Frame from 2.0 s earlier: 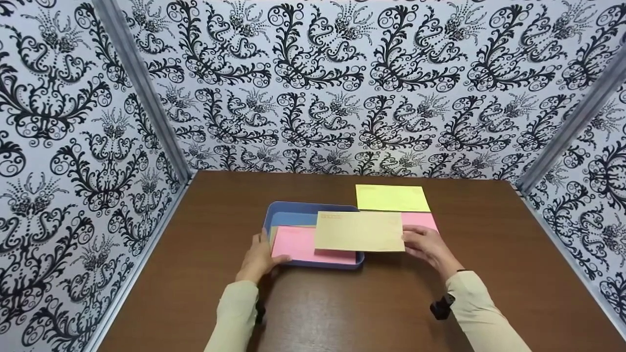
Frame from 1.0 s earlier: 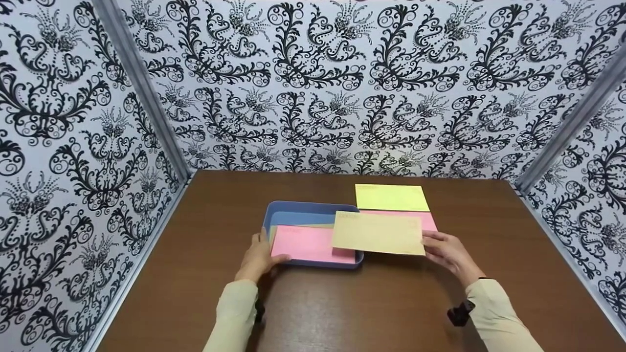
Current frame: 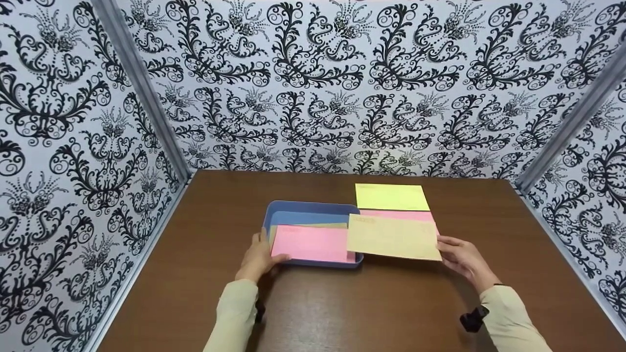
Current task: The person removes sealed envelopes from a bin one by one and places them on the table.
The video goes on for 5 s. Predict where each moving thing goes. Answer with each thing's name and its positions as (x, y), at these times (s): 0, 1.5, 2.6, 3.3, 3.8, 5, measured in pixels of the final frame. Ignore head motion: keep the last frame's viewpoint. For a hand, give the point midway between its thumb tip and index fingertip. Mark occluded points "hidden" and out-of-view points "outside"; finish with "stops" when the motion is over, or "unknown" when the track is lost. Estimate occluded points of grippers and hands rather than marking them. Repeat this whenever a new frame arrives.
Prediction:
tan envelope: (393, 238) (413, 247) (411, 258) stops
right hand: (433, 244) (453, 252) (452, 259) stops

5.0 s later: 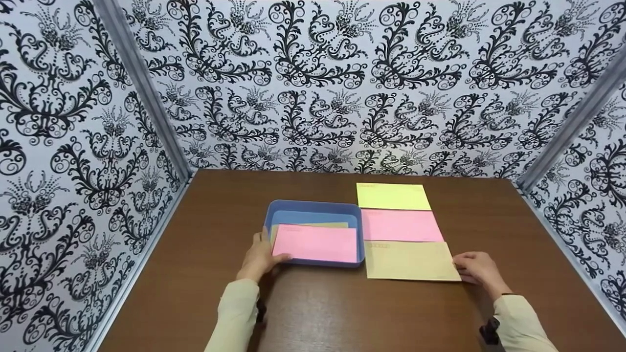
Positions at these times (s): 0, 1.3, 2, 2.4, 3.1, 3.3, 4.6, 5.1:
right hand: (456, 263) (457, 264) (458, 261) (454, 260) (443, 256) (440, 256) (426, 252) (422, 251)

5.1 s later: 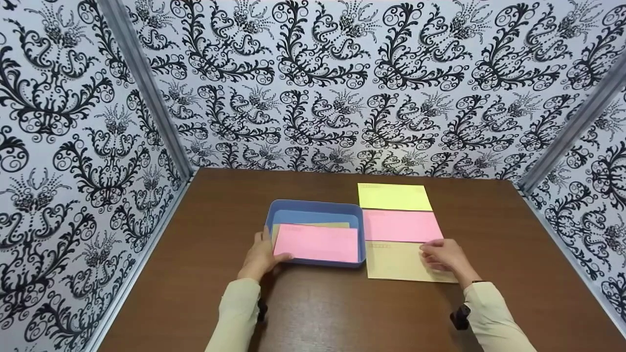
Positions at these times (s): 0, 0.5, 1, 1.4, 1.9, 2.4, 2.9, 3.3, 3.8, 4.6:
right hand: (423, 252) (421, 250) (416, 248) (411, 246) (402, 242) (393, 239) (387, 237) (381, 235) (370, 233) (353, 235)

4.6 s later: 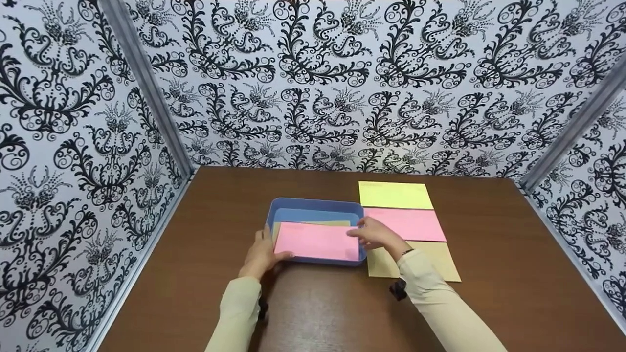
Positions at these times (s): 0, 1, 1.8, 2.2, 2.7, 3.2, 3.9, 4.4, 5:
pink envelope: (318, 242) (313, 241) (312, 240) (309, 239) (309, 237) (308, 237) (309, 236) (310, 234) (313, 226)
right hand: (354, 233) (339, 233) (342, 230) (346, 229) (343, 240) (343, 243) (345, 250) (348, 247) (352, 239)

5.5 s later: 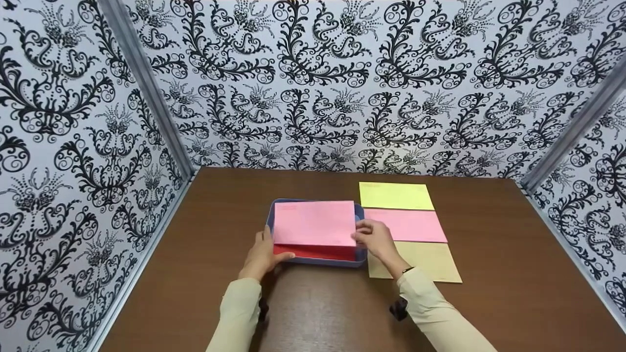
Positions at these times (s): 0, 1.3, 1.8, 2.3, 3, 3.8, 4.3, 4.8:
pink envelope: (315, 223) (321, 197) (320, 185) (323, 178) (321, 177) (325, 188) stops
right hand: (355, 235) (358, 209) (358, 198) (359, 189) (355, 184) (357, 193) stops

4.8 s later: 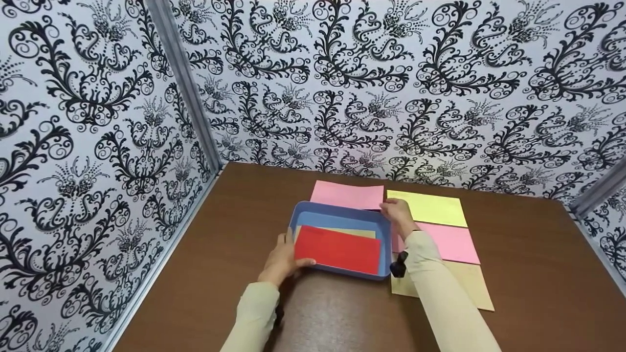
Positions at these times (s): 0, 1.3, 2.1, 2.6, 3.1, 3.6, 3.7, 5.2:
right hand: (383, 206) (389, 203) (388, 207) (382, 211) (381, 217) (378, 221) (377, 223) (371, 236)

